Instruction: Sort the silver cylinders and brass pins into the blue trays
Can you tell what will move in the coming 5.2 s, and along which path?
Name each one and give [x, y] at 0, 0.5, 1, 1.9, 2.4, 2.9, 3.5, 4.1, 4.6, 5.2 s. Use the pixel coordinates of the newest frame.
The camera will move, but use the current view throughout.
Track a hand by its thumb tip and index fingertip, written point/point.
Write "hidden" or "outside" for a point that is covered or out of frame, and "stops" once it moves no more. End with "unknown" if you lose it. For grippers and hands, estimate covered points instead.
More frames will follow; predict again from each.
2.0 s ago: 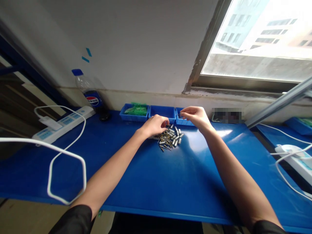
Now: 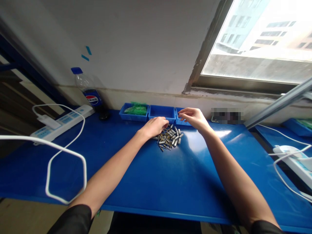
brass pin: hidden [173, 121] [183, 113] hidden hidden hidden hidden hidden hidden hidden
brass pin: hidden hidden hidden hidden hidden hidden hidden hidden [173, 119] [182, 114]
left hand: [164, 127]/[166, 129] [173, 123]/[171, 122] [164, 130]/[168, 129] [166, 126]/[166, 129] [171, 120]/[170, 119] [169, 125]/[169, 123] [164, 129]/[170, 130] [162, 129]/[170, 129] [175, 122]/[170, 121] [168, 125]/[169, 124]
right hand: [180, 115]/[178, 115] [175, 122]/[173, 120] [182, 111]/[184, 113] [179, 113]/[180, 114] [175, 122]/[173, 118] [175, 119]/[176, 118] [181, 112]/[181, 114] [179, 113]/[179, 115] [176, 117]/[175, 118] [181, 113]/[182, 112]

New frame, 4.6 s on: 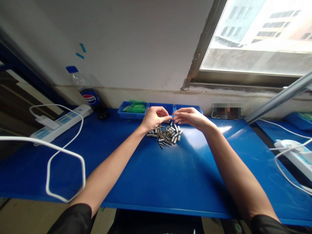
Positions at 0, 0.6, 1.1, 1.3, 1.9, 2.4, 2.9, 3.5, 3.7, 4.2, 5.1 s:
brass pin: [172, 116] [181, 111] hidden hidden hidden hidden hidden hidden hidden hidden hidden
left hand: [174, 119]/[169, 118] [167, 122]/[168, 121] [164, 126]/[168, 127] [165, 124]/[169, 125] [171, 116]/[169, 114] [169, 120]/[170, 120] [163, 129]/[167, 128] [161, 126]/[169, 126] [162, 127]/[168, 128] [165, 124]/[170, 123] [171, 120]/[169, 119]
right hand: [175, 114]/[174, 115] [180, 110]/[181, 109] [180, 112]/[180, 110] [180, 113]/[179, 111] [174, 115]/[173, 115] [173, 116]/[174, 115] [186, 108]/[186, 107] [181, 112]/[179, 111] [180, 112]/[179, 112] [179, 113]/[178, 112] [172, 119]/[172, 118]

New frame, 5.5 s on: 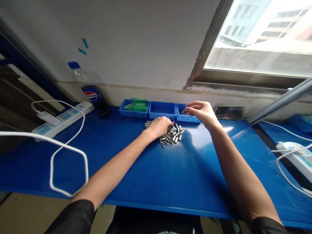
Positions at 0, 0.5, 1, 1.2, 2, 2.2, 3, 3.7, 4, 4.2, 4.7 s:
brass pin: hidden hidden hidden [173, 120] [184, 108] hidden hidden hidden hidden hidden hidden
brass pin: hidden hidden hidden hidden hidden hidden [174, 115] [182, 110] hidden hidden hidden
left hand: [170, 127]/[174, 127] [165, 125]/[173, 122] [167, 118]/[173, 112] [167, 118]/[173, 113] [166, 127]/[172, 126] [169, 124]/[173, 124] [174, 118]/[172, 117] [167, 127]/[172, 127] [166, 127]/[170, 128] [165, 130]/[169, 130] [167, 123]/[171, 123]
right hand: [185, 110]/[185, 108] [181, 112]/[180, 112] [175, 120]/[174, 116] [174, 120]/[173, 118] [184, 107]/[183, 109] [182, 109]/[181, 111] [175, 114]/[175, 114] [183, 108]/[182, 107] [181, 109]/[181, 108] [181, 109]/[181, 109] [179, 111]/[179, 111]

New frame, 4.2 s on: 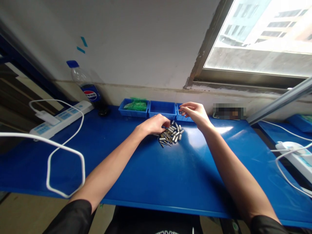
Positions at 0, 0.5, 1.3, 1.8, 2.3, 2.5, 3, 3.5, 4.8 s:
brass pin: hidden hidden [173, 115] [183, 107] hidden hidden hidden hidden hidden
left hand: [164, 129]/[168, 130] [167, 122]/[171, 123] [170, 119]/[171, 116] [165, 125]/[171, 123] [171, 117]/[171, 113] [173, 117]/[171, 113] [171, 120]/[172, 118] [167, 128]/[171, 127] [165, 125]/[170, 123]
right hand: [181, 108]/[180, 108] [179, 111]/[178, 111] [177, 111]/[178, 112] [183, 105]/[183, 107] [175, 114]/[175, 115] [174, 115]/[174, 115] [175, 113]/[176, 113] [183, 107]/[183, 104] [174, 117]/[174, 116]

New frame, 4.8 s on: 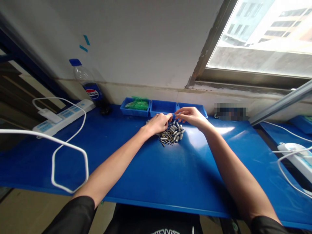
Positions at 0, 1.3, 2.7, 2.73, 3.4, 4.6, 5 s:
silver cylinder: hidden hidden [161, 120] [162, 119] [169, 110] stops
silver cylinder: hidden hidden hidden hidden hidden [170, 119] [167, 111]
left hand: [166, 124]/[171, 123] [155, 122]/[159, 121] [158, 120]/[162, 119] [160, 120]/[162, 118] [145, 122]/[151, 120] [171, 120]/[169, 118] [168, 114]/[168, 110]
right hand: [175, 116]/[175, 116] [184, 104]/[184, 105] [169, 118]/[169, 118] [169, 118]/[169, 118] [171, 117]/[172, 108] [172, 123]/[171, 121] [173, 121]/[171, 122]

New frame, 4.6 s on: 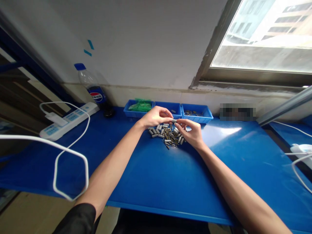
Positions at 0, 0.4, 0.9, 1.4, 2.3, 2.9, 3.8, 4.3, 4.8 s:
silver cylinder: [175, 121] [172, 113] [167, 109] stops
silver cylinder: hidden hidden hidden hidden [173, 122] [164, 110] stops
silver cylinder: hidden hidden hidden hidden hidden hidden [168, 121] [172, 117] [170, 111]
left hand: [176, 122]/[173, 119] [173, 115]/[172, 112] [153, 127]/[157, 124] [159, 122]/[164, 122] [174, 123]/[175, 121] [156, 124]/[161, 123] [167, 122]/[170, 121] [173, 117]/[173, 115] [154, 130]/[160, 127]

